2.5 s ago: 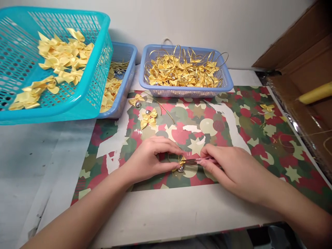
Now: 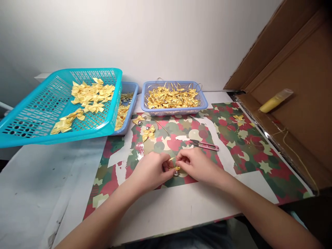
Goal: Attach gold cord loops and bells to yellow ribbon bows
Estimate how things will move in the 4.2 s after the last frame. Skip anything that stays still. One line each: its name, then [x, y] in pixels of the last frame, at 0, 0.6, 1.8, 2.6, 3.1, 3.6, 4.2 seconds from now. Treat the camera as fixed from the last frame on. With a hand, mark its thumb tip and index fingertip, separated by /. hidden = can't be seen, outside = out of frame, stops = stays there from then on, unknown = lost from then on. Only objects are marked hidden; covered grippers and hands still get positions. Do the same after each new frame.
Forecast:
yellow ribbon bow with bell and gold loop: [176, 169] [174, 154] [175, 154] [177, 155] stops
left hand: [175, 168]/[168, 173] [177, 159]/[166, 163] [171, 159]/[166, 171] [175, 160]/[170, 170] [177, 161]/[172, 172] [177, 161]/[172, 172] [173, 158]/[170, 169]
right hand: [177, 161]/[178, 165] [183, 156]/[180, 159] [180, 158]/[182, 165] [183, 160]/[182, 164] [184, 159]/[185, 166] [183, 160]/[186, 167] [185, 158]/[188, 167]

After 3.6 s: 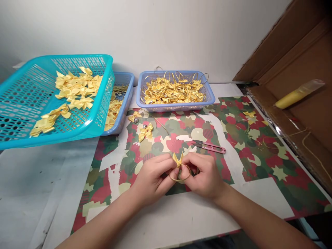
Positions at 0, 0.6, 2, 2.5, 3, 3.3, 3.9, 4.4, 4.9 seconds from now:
yellow ribbon bow with bell and gold loop: [178, 161] [178, 162] [178, 164] [175, 173] [174, 156] [176, 154] [178, 158] [192, 107] hidden
left hand: [177, 167]/[171, 180] [173, 164]/[169, 177] [175, 163]/[171, 178] [178, 170]/[171, 164] [174, 156]/[169, 149] [178, 159]/[173, 152] [174, 162]/[172, 163] [149, 143]/[150, 134] [145, 141]/[146, 139]
right hand: [184, 166]/[187, 174] [186, 164]/[190, 175] [184, 171]/[192, 182] [184, 172]/[186, 181] [180, 170]/[188, 173] [181, 163]/[185, 169] [182, 162]/[185, 169] [196, 107]/[198, 115] [180, 128]/[178, 127]

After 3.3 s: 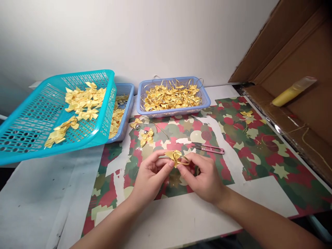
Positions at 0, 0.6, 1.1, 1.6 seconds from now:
yellow ribbon bow with bell and gold loop: [175, 157] [178, 160] [188, 112] hidden
left hand: [177, 161]/[173, 155] [174, 164]/[173, 165] [150, 148]/[151, 138] [147, 145]/[148, 144]
right hand: [180, 165]/[185, 171] [182, 164]/[185, 171] [192, 111]/[194, 118] [178, 132]/[177, 131]

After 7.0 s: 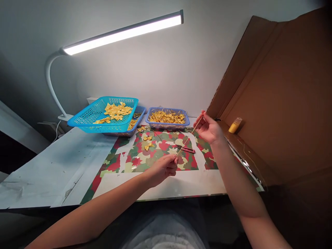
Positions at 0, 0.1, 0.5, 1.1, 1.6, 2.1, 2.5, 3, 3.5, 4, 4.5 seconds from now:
pink thread snips: [186, 149] [186, 149] [186, 149] [186, 149] [186, 149] [186, 149] [184, 147] [198, 152] [178, 173] [175, 175] [175, 176]
needle with yellow thread: [188, 138] [188, 140] [190, 146] [191, 152] [191, 154] [180, 155] [176, 182] [174, 175] [172, 180] stops
left hand: [178, 155]/[174, 164] [176, 159]/[171, 168] [172, 169]/[168, 179] [170, 182]/[170, 187] [173, 204]/[173, 212] [180, 197]/[184, 196] [175, 187]/[177, 184] [173, 175]/[172, 174] [170, 173]/[169, 177] stops
right hand: [201, 113]/[202, 112] [208, 110]/[210, 109] [216, 115]/[217, 114] [206, 122]/[207, 123] [195, 128]/[197, 128] [180, 134]/[182, 136] [180, 153]/[183, 147] [200, 153]/[200, 151] [178, 175]/[175, 184] [177, 175]/[179, 189] [176, 175]/[181, 189]

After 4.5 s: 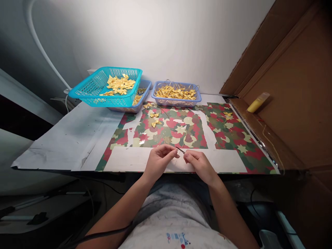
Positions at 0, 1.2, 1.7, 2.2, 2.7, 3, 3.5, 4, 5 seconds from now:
pink thread snips: [183, 152] hidden hidden hidden [218, 139] stops
yellow ribbon bow: [155, 123] hidden hidden [154, 119] [165, 123] [168, 131] stops
needle with yellow thread: [181, 156] [197, 164] [195, 159] [190, 145] [190, 157] [191, 159] stops
left hand: [178, 150]/[177, 153] [195, 188]/[194, 193] [196, 214]/[193, 215] [159, 123]/[156, 122] [167, 125]/[162, 125] [170, 129]/[170, 128] [169, 130]/[171, 127] [169, 134]/[171, 125] [168, 135]/[170, 125]
right hand: [184, 152]/[189, 165] [199, 115]/[205, 128] [195, 108]/[202, 117] [192, 111]/[190, 116] [173, 131]/[172, 128] [172, 134]/[172, 134] [174, 131]/[175, 133] [175, 137]/[174, 138] [174, 136]/[174, 138]

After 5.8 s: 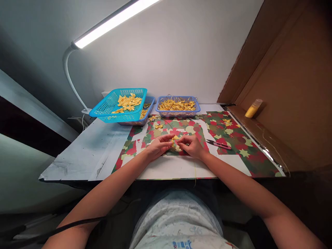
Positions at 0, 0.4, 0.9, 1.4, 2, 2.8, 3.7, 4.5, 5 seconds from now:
yellow ribbon bow: [175, 141] [175, 142] [174, 143] [174, 143] [176, 145] [176, 141] [177, 147] [178, 149] [180, 149]
needle with yellow thread: [195, 168] [195, 168] [195, 168] [195, 168] [195, 168] [195, 167] [187, 136] [209, 138] [211, 132]
left hand: [173, 144]/[173, 136] [173, 145]/[174, 137] [173, 145]/[175, 137] [173, 144]/[175, 138] [175, 147]/[177, 141] [177, 144]/[177, 139] [178, 149]/[180, 143] [179, 150]/[180, 146] [180, 150]/[183, 147]
right hand: [177, 144]/[178, 145] [176, 145]/[177, 145] [176, 145]/[177, 145] [177, 146]/[177, 145] [177, 147]/[178, 148] [179, 141]/[178, 138] [199, 121]/[196, 124] [225, 102]/[228, 107] [248, 99]/[252, 100]

